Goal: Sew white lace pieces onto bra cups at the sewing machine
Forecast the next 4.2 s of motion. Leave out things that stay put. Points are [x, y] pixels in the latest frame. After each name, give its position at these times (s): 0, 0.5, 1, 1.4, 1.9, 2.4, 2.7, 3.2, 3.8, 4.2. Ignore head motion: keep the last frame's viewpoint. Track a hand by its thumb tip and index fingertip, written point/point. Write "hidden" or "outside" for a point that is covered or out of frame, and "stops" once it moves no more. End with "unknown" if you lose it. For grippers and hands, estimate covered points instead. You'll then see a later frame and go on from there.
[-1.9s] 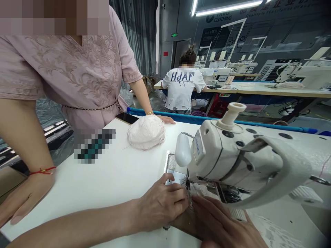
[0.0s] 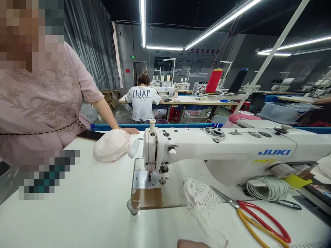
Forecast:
white lace piece: [204, 205] [185, 212] outside outside outside outside outside outside outside outside

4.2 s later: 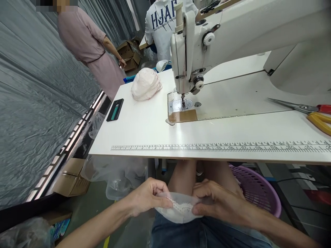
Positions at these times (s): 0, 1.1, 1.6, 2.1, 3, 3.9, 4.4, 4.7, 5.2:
white lace piece: [180, 208] [188, 208] [186, 211] [188, 216] [187, 214] [188, 213] [187, 214] [186, 209] [190, 211]
sheer white mesh cup piece: [179, 207] [184, 206] [185, 210] [186, 213] [185, 211] [187, 212] [184, 212] [188, 209] [192, 210]
left hand: [174, 206]/[169, 205] [176, 216]/[174, 212] [175, 222]/[174, 218] [179, 228]/[185, 214] [176, 226]/[175, 223] [181, 215]/[185, 210] [181, 218]/[182, 211] [178, 223]/[182, 209] [185, 221]/[187, 210]
right hand: [193, 211]/[201, 213] [206, 217]/[194, 208] [205, 214]/[205, 219] [201, 211]/[201, 215] [202, 202]/[211, 208] [197, 218]/[199, 219] [194, 223]/[199, 221] [194, 216]/[200, 218] [195, 216]/[204, 225]

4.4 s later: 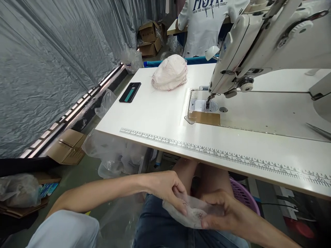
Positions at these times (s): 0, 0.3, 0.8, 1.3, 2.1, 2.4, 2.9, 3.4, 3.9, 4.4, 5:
white lace piece: [193, 214] [193, 209] [197, 212] [200, 214] [198, 214] [197, 213] [196, 211] [198, 211] [197, 211] [200, 216] [201, 215]
sheer white mesh cup piece: [190, 211] [195, 209] [199, 212] [202, 214] [198, 216] [199, 217] [198, 214] [200, 214] [198, 214] [202, 219] [202, 219]
left hand: [189, 217]/[187, 209] [185, 221]/[188, 207] [193, 221]/[192, 209] [193, 219]/[197, 211] [199, 218]/[197, 214] [198, 219]/[194, 210] [195, 218]/[191, 208] [198, 212]/[194, 207] [198, 210]/[195, 210] [201, 214]/[195, 213] [203, 213]/[197, 212]
right hand: [200, 224]/[203, 223] [200, 217]/[203, 221] [202, 219]/[209, 228] [206, 225]/[215, 229] [201, 220]/[205, 223] [202, 221]/[207, 224] [202, 215]/[207, 222] [205, 217]/[211, 224] [200, 214]/[205, 219] [203, 216]/[208, 224] [203, 214]/[210, 222]

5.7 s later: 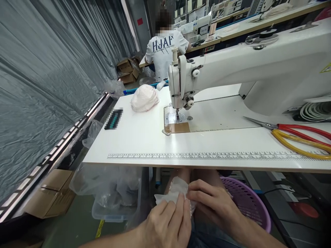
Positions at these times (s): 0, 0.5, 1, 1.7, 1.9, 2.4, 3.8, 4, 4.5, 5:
white lace piece: [176, 194] [200, 234] [192, 217] [183, 210] [182, 206] [184, 205] [181, 210] [182, 212] [182, 219] [184, 217]
sheer white mesh cup piece: [175, 193] [192, 226] [174, 218] [182, 212] [181, 207] [182, 205] [181, 213] [182, 215] [180, 221] [183, 219]
left hand: [186, 217]/[190, 204] [192, 234]/[193, 168] [196, 225]/[178, 210] [168, 205]/[181, 214] [185, 216]/[184, 209] [183, 214]/[178, 211] [182, 218]/[179, 216] [180, 223]/[179, 218] [159, 211]/[176, 219] [179, 232]/[177, 223]
right hand: [193, 199]/[187, 199] [197, 217]/[194, 225] [194, 201]/[189, 207] [186, 209]/[191, 209] [183, 206]/[190, 209] [184, 209]/[189, 212] [178, 211]/[189, 218] [182, 215]/[191, 220] [187, 215]/[193, 223] [188, 218]/[195, 225]

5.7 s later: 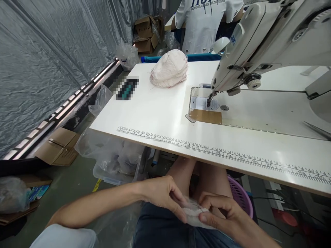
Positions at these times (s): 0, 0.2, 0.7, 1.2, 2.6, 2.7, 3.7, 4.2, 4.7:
white lace piece: [195, 213] [198, 211] [195, 211] [195, 212] [178, 194] [166, 159] [147, 110] stops
sheer white mesh cup piece: [197, 215] [199, 213] [193, 215] [195, 216] [198, 207] [205, 179] [220, 201] [214, 198] [217, 205]
left hand: [189, 224]/[194, 213] [202, 229]/[191, 216] [201, 223]/[192, 214] [202, 222]/[193, 215] [202, 188]/[197, 178] [188, 137]/[180, 140] [250, 217]/[223, 195] [241, 214]/[226, 204] unknown
right hand: [197, 214]/[205, 224] [195, 212]/[202, 222] [199, 217]/[205, 219] [200, 223]/[198, 209] [220, 199]/[218, 206] [239, 177]/[234, 182] [252, 202]/[248, 210] [231, 193]/[225, 194] [227, 192]/[225, 194]

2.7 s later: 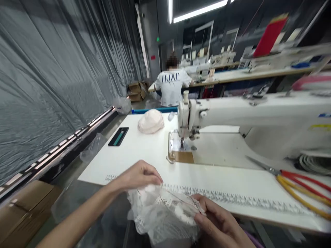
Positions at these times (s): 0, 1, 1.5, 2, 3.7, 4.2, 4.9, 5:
white lace piece: [153, 207] [134, 154] stops
sheer white mesh cup piece: [177, 222] [192, 247] [191, 247] outside outside outside outside outside
left hand: [161, 180]/[158, 182] outside/[196, 240] outside unknown
right hand: [196, 213]/[199, 220] [213, 240]/outside [202, 236]/[199, 239] [201, 236]/[202, 240] unknown

